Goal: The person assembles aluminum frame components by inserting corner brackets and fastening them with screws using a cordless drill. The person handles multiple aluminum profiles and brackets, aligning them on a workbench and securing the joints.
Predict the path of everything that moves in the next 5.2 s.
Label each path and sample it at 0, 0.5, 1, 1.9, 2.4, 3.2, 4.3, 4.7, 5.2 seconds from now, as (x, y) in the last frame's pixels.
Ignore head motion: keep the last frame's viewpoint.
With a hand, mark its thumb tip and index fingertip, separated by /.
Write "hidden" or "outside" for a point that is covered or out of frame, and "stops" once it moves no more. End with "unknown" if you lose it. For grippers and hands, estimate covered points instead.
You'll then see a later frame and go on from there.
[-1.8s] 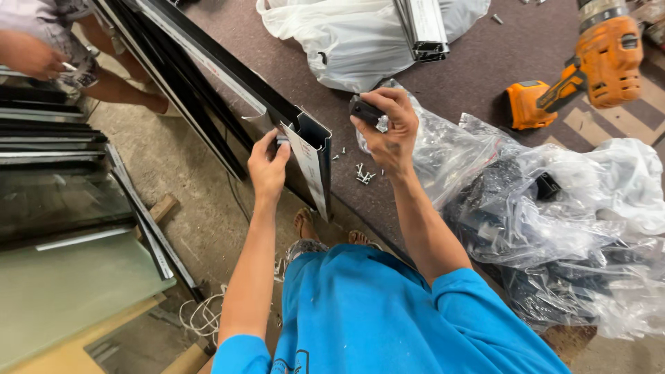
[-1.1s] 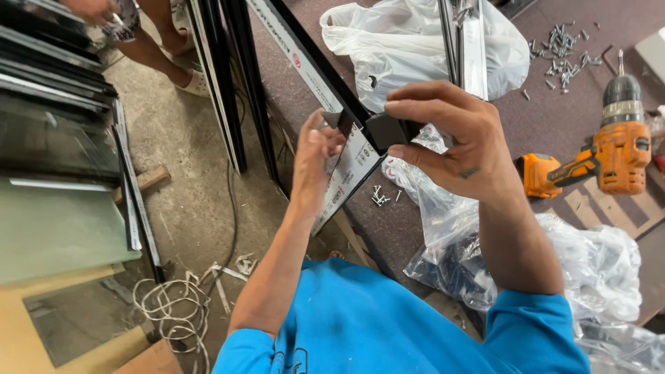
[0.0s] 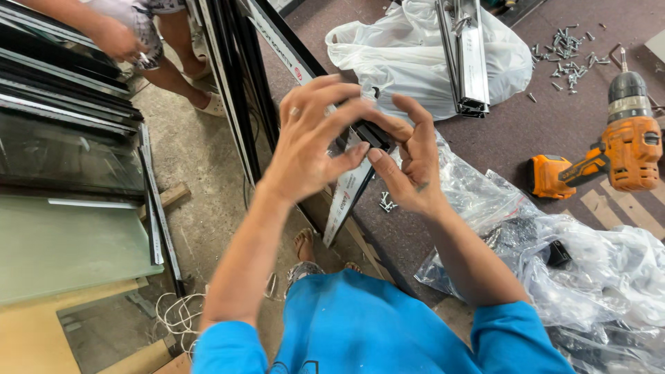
black aluminum window frame: (322, 88) (361, 172) (361, 176) (364, 178) (362, 176) (361, 168) (363, 171) stops
black corner bracket: (372, 133) (371, 146) (372, 149) (362, 152) (367, 153) (368, 150) (375, 147) stops
orange cordless drill: (618, 149) (618, 149) (618, 149) (618, 149) (618, 149) (618, 149) (632, 215) (501, 281) (481, 270)
small silver screw: hidden hidden hidden (400, 199) (364, 173) hidden hidden hidden (380, 168)
left hand: (367, 146)/(361, 112) (361, 161)/(382, 142) (361, 154)/(375, 141) (350, 156)/(373, 144) (352, 158)/(363, 143) (345, 168)/(357, 143) (364, 153)/(373, 141) stops
right hand: (371, 152)/(400, 98) (412, 172)/(424, 139) (410, 211)/(404, 203) (399, 205)/(403, 202) (368, 184)/(371, 182) (409, 199)/(426, 186) (639, 199)/outside (457, 297)/(487, 285) (437, 286)/(465, 275)

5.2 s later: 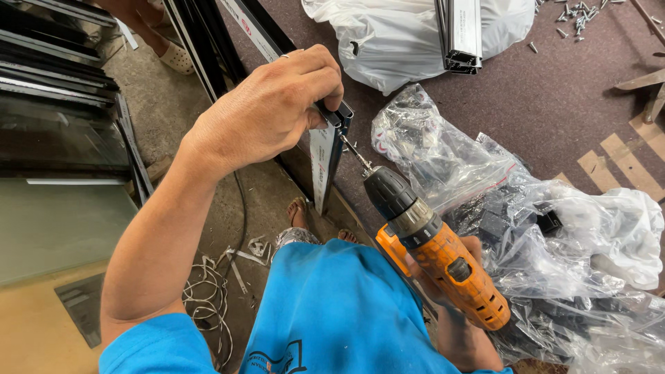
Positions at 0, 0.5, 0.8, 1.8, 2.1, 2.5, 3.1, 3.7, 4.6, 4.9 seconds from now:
black aluminum window frame: (324, 145) (324, 145) (325, 146) (322, 136) (321, 139) (323, 136) (321, 137) (318, 131) (280, 65) (282, 64)
black corner bracket: (335, 115) (333, 114) (331, 113) (314, 110) (314, 111) (317, 111) (318, 108) (310, 108) (326, 116) (341, 129)
orange cordless drill: (442, 255) (437, 255) (443, 244) (441, 230) (435, 233) (429, 223) (452, 268) (461, 238) (421, 228) (428, 233)
small silver screw: (342, 136) (342, 136) (339, 135) (328, 135) (328, 134) (328, 134) hidden hidden hidden hidden
left hand: (322, 122)/(330, 103) (323, 121)/(329, 105) (318, 121)/(323, 104) (299, 116)/(308, 103) (301, 117)/(308, 101) (305, 121)/(309, 103) (306, 121)/(310, 100) (293, 111)/(305, 98) (279, 80)/(273, 61) (336, 121)/(293, 69)
right hand: (415, 258)/(444, 246) (421, 256)/(445, 239) (413, 253)/(438, 238) (367, 248)/(381, 234) (367, 253)/(383, 234) (361, 244)/(366, 226) (421, 287)/(423, 247) (380, 263)/(400, 231) (411, 246)/(428, 234) (446, 247)/(458, 238)

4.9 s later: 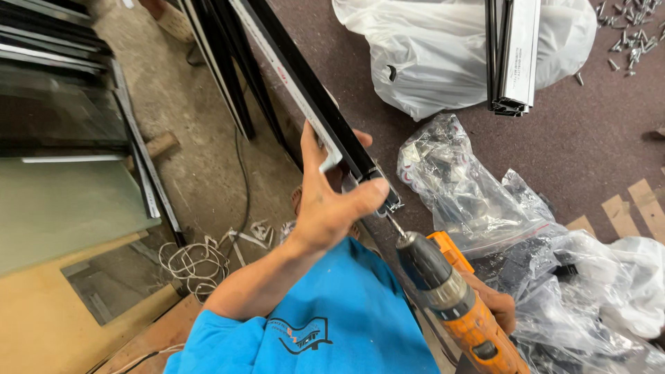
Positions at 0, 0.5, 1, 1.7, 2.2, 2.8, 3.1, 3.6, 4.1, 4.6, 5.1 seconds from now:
black aluminum window frame: (324, 116) (301, 120) (280, 127) (278, 106) (275, 128) (312, 115) (326, 106) (329, 91) (327, 87) stops
black corner bracket: (382, 193) (385, 218) (378, 214) (379, 187) (386, 219) (388, 212) (386, 185) (375, 146) (379, 144) stops
orange cordless drill: (462, 312) (491, 367) (487, 361) (489, 372) (477, 372) (451, 344) (459, 311) (445, 280) (449, 280) (450, 278) (447, 274)
left hand: (381, 191)/(333, 115) (362, 184)/(334, 135) (332, 189)/(329, 143) (338, 150)/(355, 155) (346, 184)/(343, 181) (350, 157)/(340, 127) (357, 122)/(345, 111) (348, 95)/(340, 86) (351, 96)/(342, 79) stops
right hand: (468, 303)/(482, 295) (492, 347)/(485, 351) (472, 331)/(488, 336) (482, 364)/(485, 346) (469, 357)/(470, 347) (442, 328)/(451, 313) (449, 301)/(462, 286) (446, 279)/(460, 265) (444, 295)/(461, 272) (440, 287)/(461, 267) (441, 269)/(461, 259)

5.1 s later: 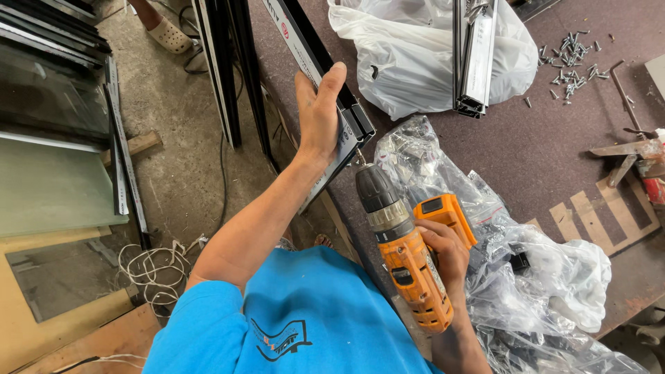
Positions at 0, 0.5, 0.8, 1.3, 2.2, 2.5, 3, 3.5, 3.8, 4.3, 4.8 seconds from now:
black aluminum window frame: (315, 64) (316, 65) (314, 62) (313, 59) (314, 55) (313, 54) (313, 53) (314, 53) (315, 52) stops
black corner bracket: (356, 123) (357, 121) (357, 119) (356, 117) (356, 112) (355, 112) (357, 111) (358, 111) (358, 111) (356, 108) (351, 106)
orange cordless drill: (409, 251) (408, 247) (413, 246) (411, 245) (417, 239) (417, 239) (420, 238) (426, 233) (424, 231) (426, 232) (418, 229)
left hand: (337, 70)/(329, 65) (336, 69)/(329, 62) (337, 67)/(330, 67) (335, 65)/(329, 70) (333, 62)/(328, 65) (335, 61)/(329, 64) (336, 61)/(330, 62) (338, 61)/(331, 60) (337, 60)/(330, 59) (336, 60)/(329, 61) (331, 56)/(325, 61)
right hand: (405, 248)/(422, 235) (403, 245)/(422, 229) (403, 244)/(422, 225) (417, 234)/(423, 220) (419, 234)/(428, 217) (417, 234)/(426, 216) (425, 228)/(428, 213) (428, 231)/(430, 216) (424, 226)/(429, 213) (430, 229)/(429, 213) (427, 227)/(426, 208)

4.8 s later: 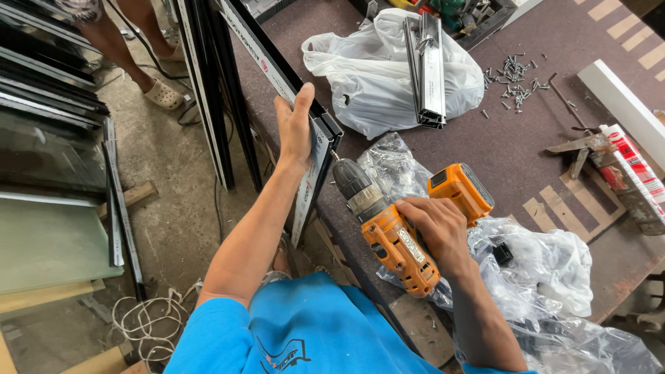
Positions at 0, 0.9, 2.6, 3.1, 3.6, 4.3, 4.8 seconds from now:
black aluminum window frame: (289, 83) (297, 126) (79, 224) (299, 186) (270, 138) (300, 130) (300, 130)
black corner bracket: hidden hidden (284, 158) hidden hidden hidden (310, 156)
orange cordless drill: (400, 229) (542, 167) hidden (498, 167) stops
left hand: (305, 87)/(302, 93) (285, 111)/(278, 97) outside unknown
right hand: (405, 222)/(400, 203) (518, 155)/(545, 153) (297, 89)/(288, 86) (353, 248)/(387, 233) (283, 158)/(306, 157) (361, 203)/(361, 191) (321, 171)/(317, 152)

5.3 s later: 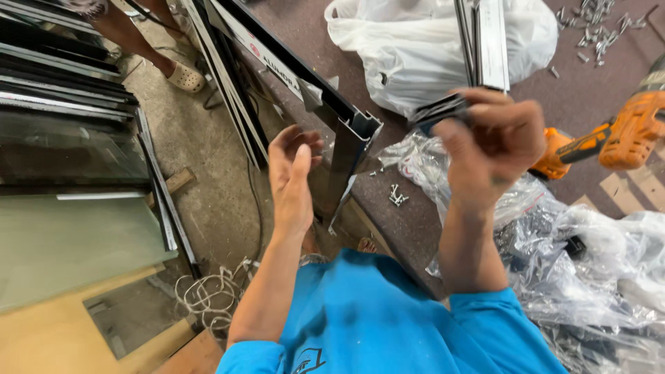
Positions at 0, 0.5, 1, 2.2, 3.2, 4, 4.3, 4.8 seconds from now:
black aluminum window frame: (327, 109) (299, 84) (290, 77) (325, 92) (279, 68) (342, 159) (312, 157) (288, 158)
black corner bracket: (439, 112) (373, 105) (384, 116) (394, 141) (376, 150) (272, 138) (223, 120) (193, 116)
small silver screw: hidden hidden hidden hidden hidden hidden (392, 212) (394, 227)
left hand: (305, 152)/(296, 130) (367, 146)/(347, 94) (376, 153)/(358, 98) (355, 133)/(365, 107) (355, 152)/(362, 133) (324, 152)/(312, 131) (294, 147)/(272, 121) (268, 149)/(248, 123)
right hand: (446, 126)/(470, 122) (358, 118)/(376, 106) (372, 126)/(393, 119) (415, 165)/(440, 163) (370, 171)/(409, 142) (392, 210)/(398, 205) (394, 212)/(405, 214) (385, 224)/(398, 230)

